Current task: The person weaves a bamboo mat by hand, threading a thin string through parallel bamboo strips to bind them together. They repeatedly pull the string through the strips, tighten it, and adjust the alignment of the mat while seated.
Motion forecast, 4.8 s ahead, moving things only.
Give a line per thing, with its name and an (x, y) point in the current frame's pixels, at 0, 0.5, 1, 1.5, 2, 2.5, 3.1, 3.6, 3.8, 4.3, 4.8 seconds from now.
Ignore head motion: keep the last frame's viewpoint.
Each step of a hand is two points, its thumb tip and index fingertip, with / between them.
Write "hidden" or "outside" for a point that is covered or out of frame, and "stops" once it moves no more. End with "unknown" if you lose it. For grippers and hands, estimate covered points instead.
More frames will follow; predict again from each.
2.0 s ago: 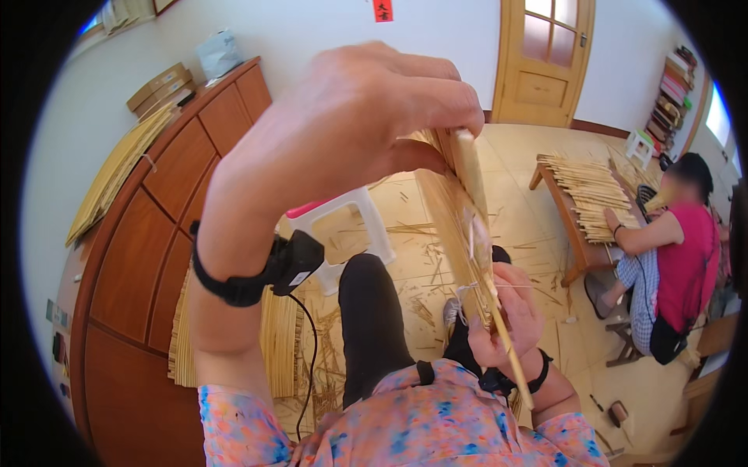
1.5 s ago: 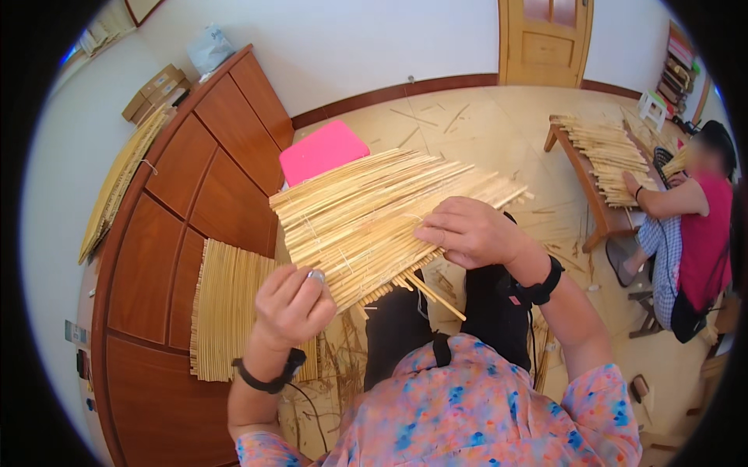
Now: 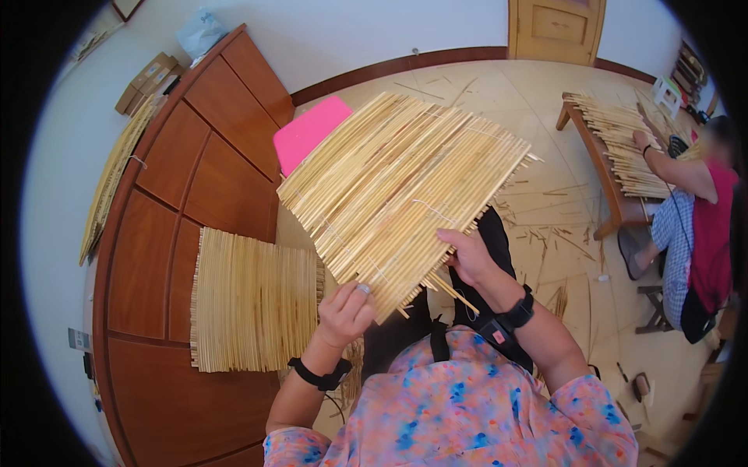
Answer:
thin white string: hidden hidden hidden hidden hidden (267, 116) (384, 246) (385, 242) stops
left hand: (369, 296)/(367, 299) (362, 302)/(369, 289) (413, 281)/(417, 271) (422, 263)/(424, 258) unknown
right hand: (436, 229)/(431, 222) (424, 262)/(421, 269) (423, 264)/(418, 264) (420, 266)/(418, 265) (421, 264)/(418, 264) (416, 266)/(412, 265) stops

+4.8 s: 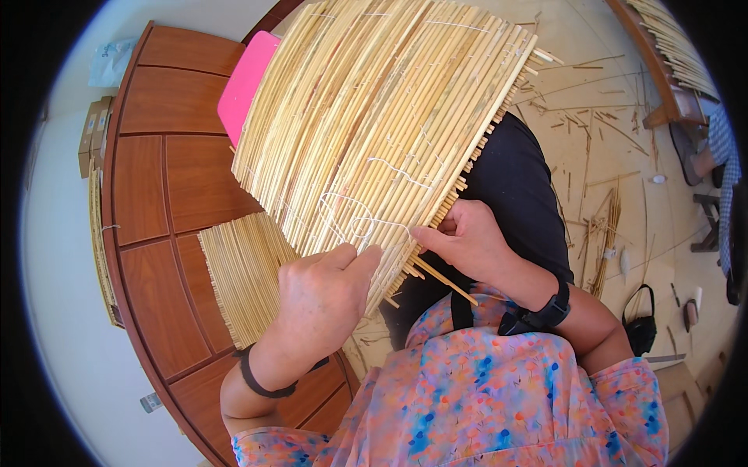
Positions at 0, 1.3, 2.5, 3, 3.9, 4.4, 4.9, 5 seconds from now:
woven bamboo mat with protruding strips: (372, 131) (480, 124) (340, 183) (343, 186) (341, 188) stops
thin white string: (352, 219) (561, 300) (326, 288) hidden hidden hidden hidden hidden
left hand: (358, 274)/(369, 258) (427, 343)/(490, 316) (305, 290)/(310, 286) (307, 302)/(310, 295) (322, 298)/(320, 303) (316, 300)/(316, 304) (330, 298)/(326, 302) (330, 301)/(327, 304)
right hand: (412, 232)/(405, 222) (612, 191)/(572, 175) (359, 278)/(362, 252) (350, 300)/(365, 288) (349, 302)/(363, 291) (352, 301)/(366, 291) stops

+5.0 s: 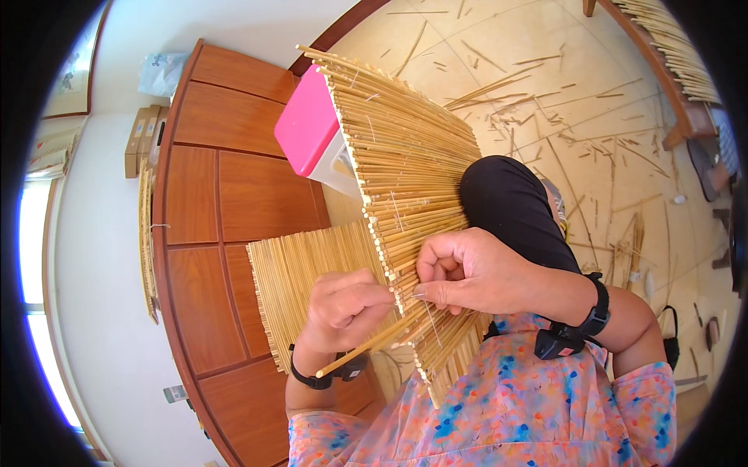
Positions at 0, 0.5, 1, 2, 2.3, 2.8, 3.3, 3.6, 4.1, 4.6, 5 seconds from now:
left hand: (391, 299)/(391, 299) (385, 308)/(389, 301) (389, 303)/(390, 298) (385, 308)/(388, 300) (388, 304)/(389, 297) (389, 308)/(390, 300) (387, 310)/(388, 302) stops

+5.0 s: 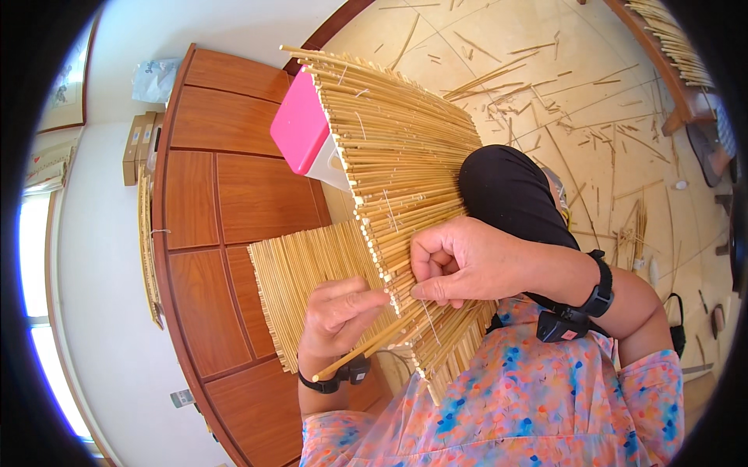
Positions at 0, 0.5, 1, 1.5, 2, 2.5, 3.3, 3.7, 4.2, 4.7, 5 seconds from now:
left hand: (382, 305)/(389, 294) (383, 307)/(389, 295) (375, 294)/(376, 295) (380, 286)/(377, 292) (380, 289)/(379, 290) (378, 296)/(377, 291) stops

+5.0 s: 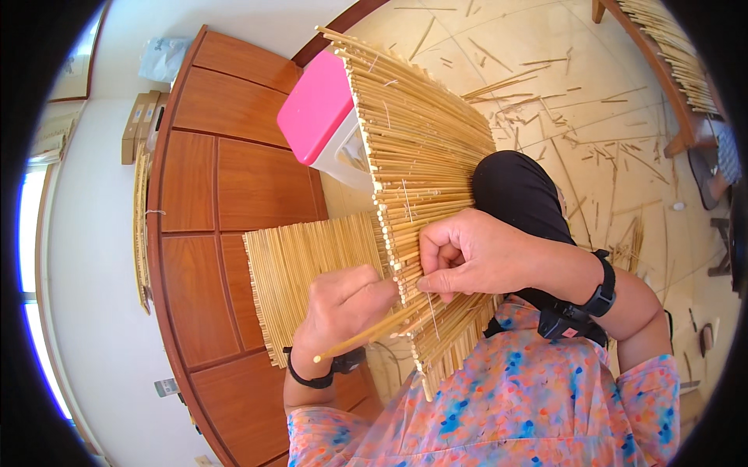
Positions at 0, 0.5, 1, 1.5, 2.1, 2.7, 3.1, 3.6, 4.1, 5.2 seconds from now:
left hand: (387, 294)/(388, 293) (384, 295)/(391, 286) (388, 283)/(384, 288) (383, 287)/(390, 288) (383, 292)/(386, 288) (389, 290)/(388, 284) (376, 287)/(377, 282) (380, 284)/(375, 290) (388, 272)/(370, 252) (390, 275)/(385, 279)

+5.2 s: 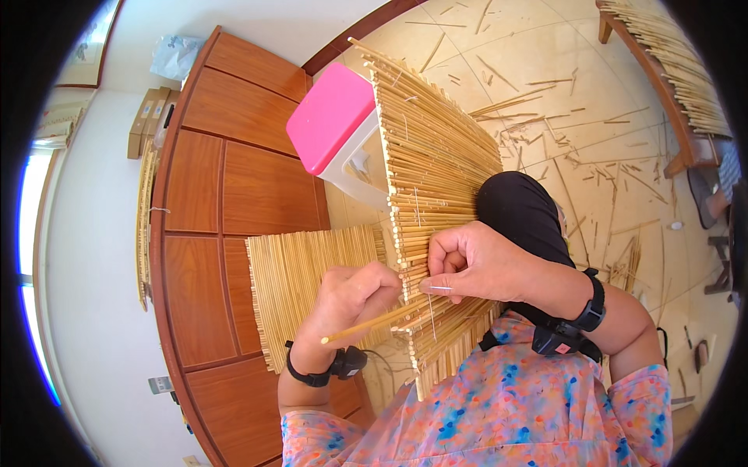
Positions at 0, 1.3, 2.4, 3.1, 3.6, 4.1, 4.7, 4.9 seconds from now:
woven bamboo mat with protruding strips: (438, 208) (295, 199) (412, 194) (416, 193) (414, 193) (403, 207) (425, 197) (422, 195)
thin white string: hidden hidden (450, 319) (467, 280) (305, 224) (301, 160) (428, 236) (427, 234)
left hand: (395, 284)/(390, 288) (293, 275)/(287, 252) (430, 309)/(427, 295) (455, 266)/(450, 263) (143, 161)/(174, 152) (107, 104)/(122, 92) (414, 272)/(413, 271) (413, 276)/(413, 276)
right hand: (419, 289)/(439, 283) (490, 282)/(502, 287) (477, 255)/(479, 250) (473, 265)/(478, 248) (479, 259)/(483, 250) (473, 262)/(474, 264) (502, 280)/(481, 274) (473, 292)/(461, 273)

